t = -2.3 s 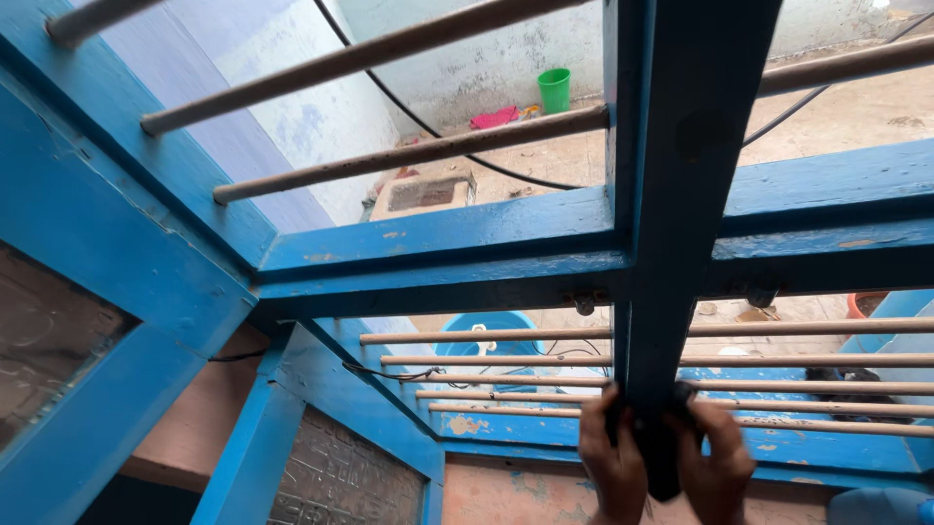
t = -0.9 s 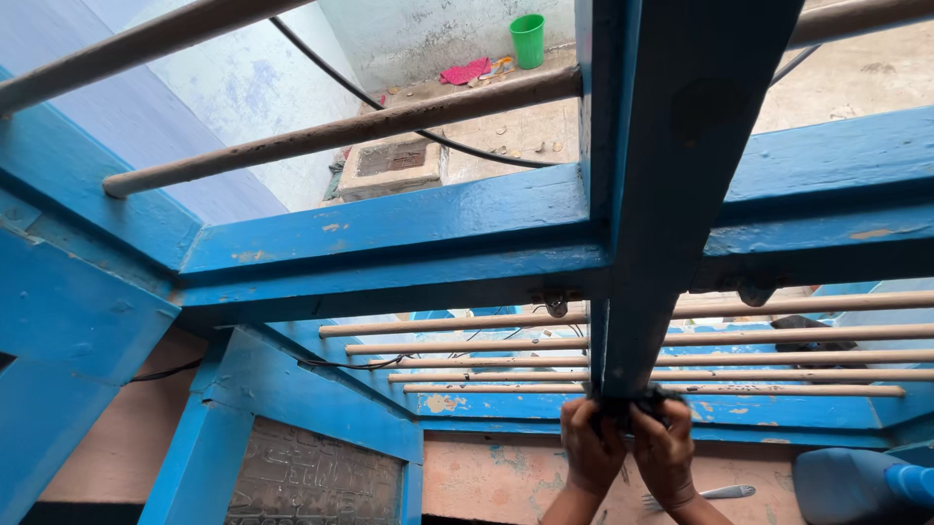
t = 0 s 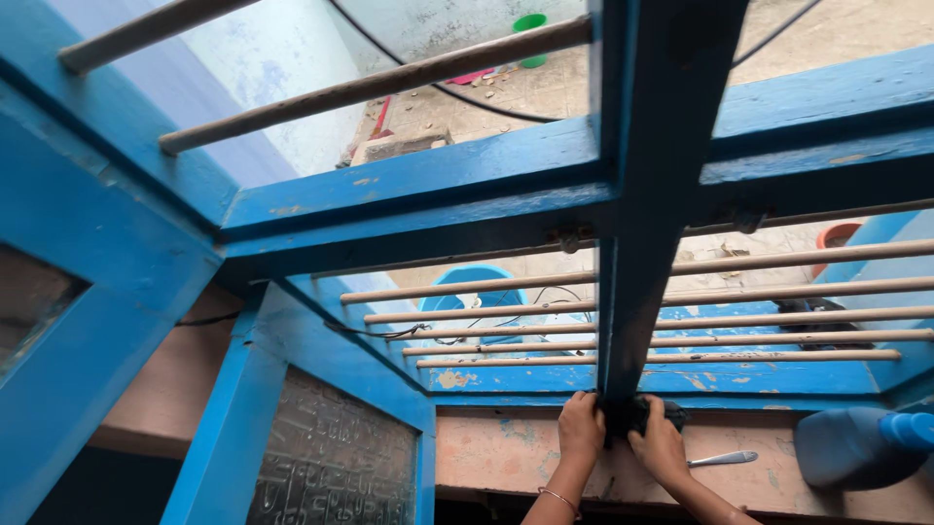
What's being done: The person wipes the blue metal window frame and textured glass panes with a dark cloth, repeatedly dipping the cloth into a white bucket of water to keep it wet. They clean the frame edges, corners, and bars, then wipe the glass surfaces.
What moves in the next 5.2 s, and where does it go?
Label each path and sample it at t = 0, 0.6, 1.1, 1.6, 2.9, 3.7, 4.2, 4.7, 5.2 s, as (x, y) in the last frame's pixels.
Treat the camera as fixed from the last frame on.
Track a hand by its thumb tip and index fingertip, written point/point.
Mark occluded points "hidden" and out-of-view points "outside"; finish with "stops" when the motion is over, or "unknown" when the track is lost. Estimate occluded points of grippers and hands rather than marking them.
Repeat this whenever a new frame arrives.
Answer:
dark cloth: (636, 417) (529, 401) (450, 394) (511, 407) (526, 416) (466, 376) (467, 395) (554, 405) (485, 369)
left hand: (598, 406)/(597, 397) (500, 409)/(480, 393) (462, 397)/(441, 384) (482, 401)/(447, 390) (520, 466)/(449, 425) (504, 471)/(444, 430) (497, 459)/(441, 424) (519, 474)/(450, 430) (513, 461)/(446, 425)
right hand: (633, 431)/(646, 394) (535, 423)/(538, 371) (451, 414)/(451, 366) (517, 403)/(508, 368) (538, 405)/(511, 396) (476, 366)/(469, 355) (440, 368)/(430, 344) (564, 367)/(555, 345) (497, 359)/(487, 343)

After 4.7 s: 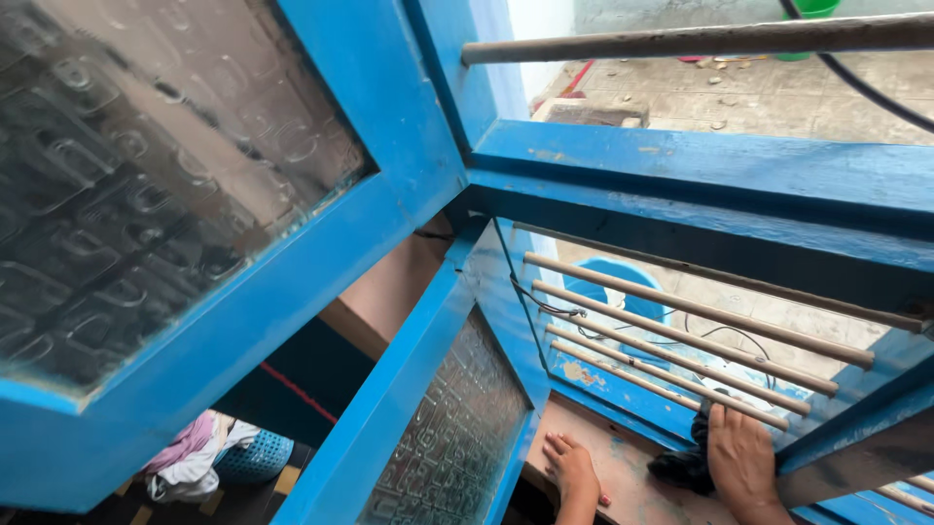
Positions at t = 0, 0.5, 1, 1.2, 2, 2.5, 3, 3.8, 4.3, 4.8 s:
dark cloth: (689, 459) (627, 386) (577, 385) (644, 409) (653, 422) (588, 389) (606, 428) (623, 402) (794, 455) (919, 463)
left hand: (610, 502)/(554, 424) (608, 486)/(552, 417) (640, 453)/(566, 416) (659, 417)/(605, 390) (662, 438)/(681, 443) (590, 406)/(606, 412) (590, 424)/(613, 422) (621, 415)/(613, 401) (780, 438)/(778, 401) (891, 435)/(888, 393)
right hand: (719, 427)/(717, 399) (644, 383)/(639, 362) (584, 347)/(583, 345) (680, 396)/(680, 392) (658, 380)/(654, 343) (554, 328)/(562, 329) (572, 333)/(571, 328) (629, 365)/(628, 353) (813, 479)/(839, 442) (896, 492)/outside

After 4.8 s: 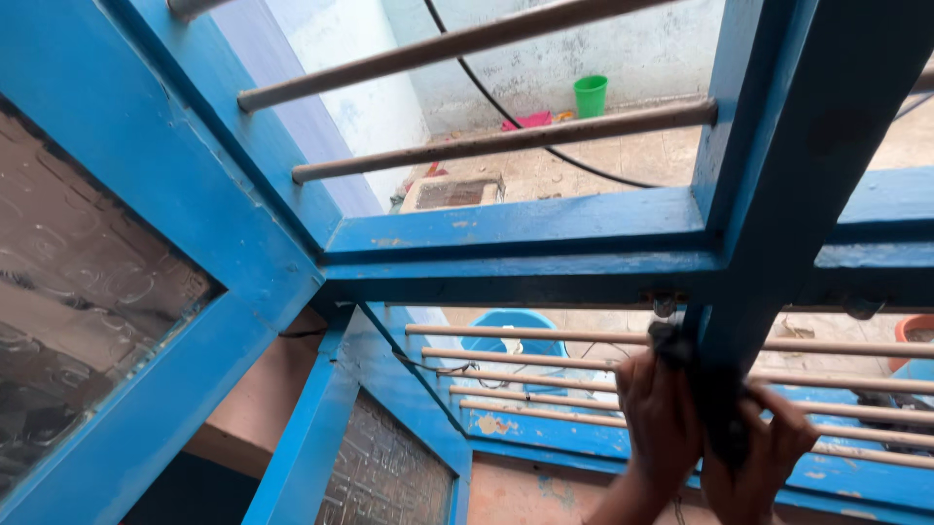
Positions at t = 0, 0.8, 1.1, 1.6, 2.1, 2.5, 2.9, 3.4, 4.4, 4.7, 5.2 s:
dark cloth: (708, 391) (674, 395) (670, 437) (674, 428) (654, 434) (671, 425) (686, 409) (683, 421) (598, 406) (564, 345) (454, 389)
left hand: (682, 376)/(675, 346) (672, 354)/(669, 336) (676, 418)/(669, 376) (670, 377)/(655, 357) (648, 415)/(639, 391) (648, 392)/(636, 379) (712, 396)/(664, 365) (710, 403)/(667, 374) (541, 390)/(540, 372) (518, 401)/(564, 372) (442, 444)/(469, 415)
right hand: (706, 418)/(737, 395) (673, 421)/(695, 396) (677, 467)/(691, 440) (666, 445)/(686, 412) (660, 446)/(676, 419) (666, 432)/(682, 405) (673, 432)/(691, 405) (683, 448)/(703, 422) (610, 412)/(629, 383) (528, 365)/(553, 331) (408, 343)/(417, 338)

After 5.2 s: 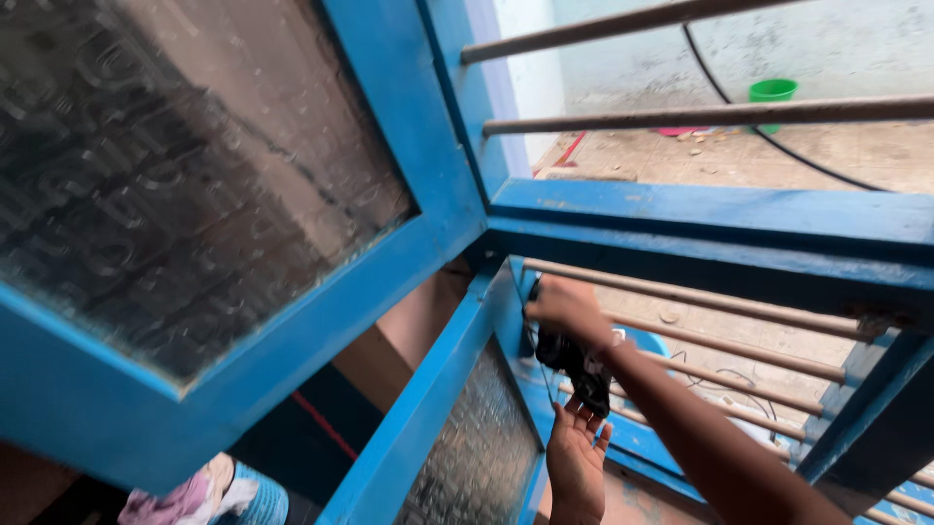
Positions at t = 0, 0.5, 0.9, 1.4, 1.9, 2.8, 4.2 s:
dark cloth: (572, 362) (607, 362) (793, 419) (555, 297) (800, 394) (783, 383) (534, 285)
blue window shutter with textured glass: (470, 445) (470, 445) (470, 445) (470, 445) (443, 448) (446, 458) (430, 449)
left hand: (554, 405)/(583, 389) (561, 397)/(566, 386) (546, 396)/(548, 382) (495, 267)/(467, 263) (499, 277)/(479, 275) (502, 296)/(480, 274) (500, 295)/(487, 268)
right hand: (539, 307)/(547, 306) (603, 314)/(604, 313) (733, 343)/(723, 317) (567, 324)/(548, 295) (740, 318)/(752, 310) (725, 341)/(742, 306) (536, 313)/(536, 290)

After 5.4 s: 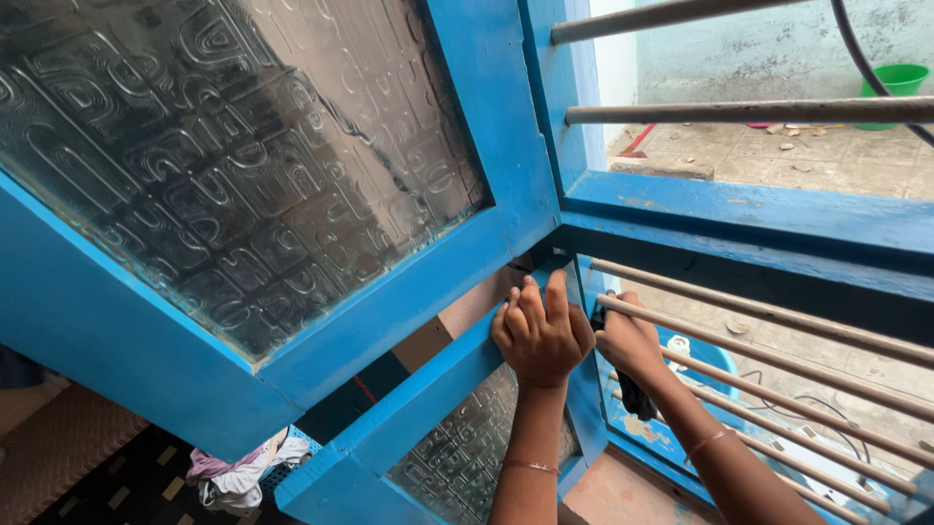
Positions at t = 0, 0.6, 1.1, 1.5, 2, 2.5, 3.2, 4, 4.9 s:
dark cloth: (628, 379) (697, 406) (622, 363) (629, 376) (617, 433) (602, 372) (650, 405) (631, 423) (610, 416)
right hand: (606, 331)/(610, 314) (695, 401)/(688, 364) (617, 338)/(619, 336) (625, 343)/(623, 323) (627, 413)/(619, 372) (614, 379)/(613, 357) (663, 388)/(666, 379) (648, 429)/(643, 404) (627, 427)/(619, 386)

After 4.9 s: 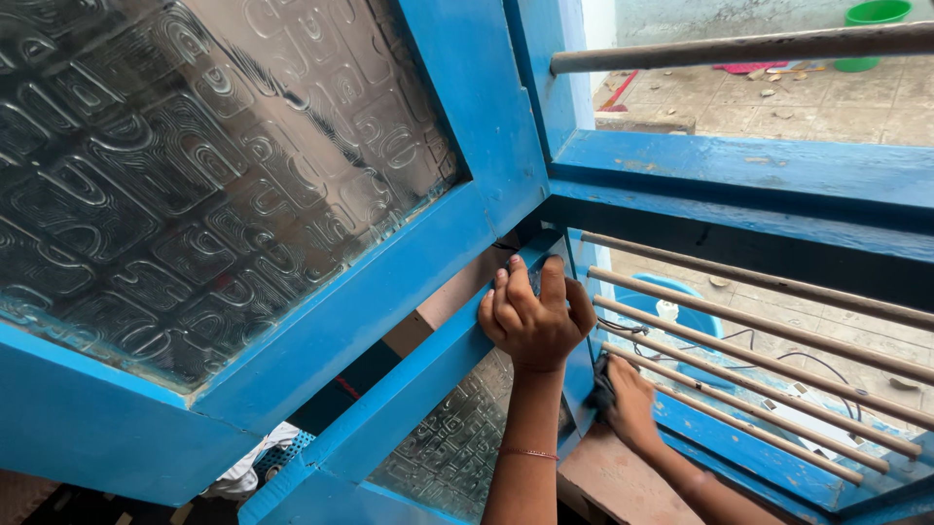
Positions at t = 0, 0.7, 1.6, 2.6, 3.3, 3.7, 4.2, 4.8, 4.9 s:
dark cloth: (603, 388) (626, 414) (758, 498) (664, 449) outside outside outside outside outside
blue window shutter with textured glass: (455, 437) (450, 436) (460, 434) (498, 409) stops
left hand: (562, 277)/(547, 258) (558, 278)/(547, 258) (560, 282)/(549, 267) (638, 444)/(630, 437) (741, 520)/(710, 484) outside/(797, 489) (840, 451)/(841, 393) outside outside
right hand: (621, 398)/(611, 357) (648, 418)/(628, 388) (779, 500)/(786, 482) (668, 469)/(662, 456) outside/(761, 486) (820, 519)/outside outside outside outside

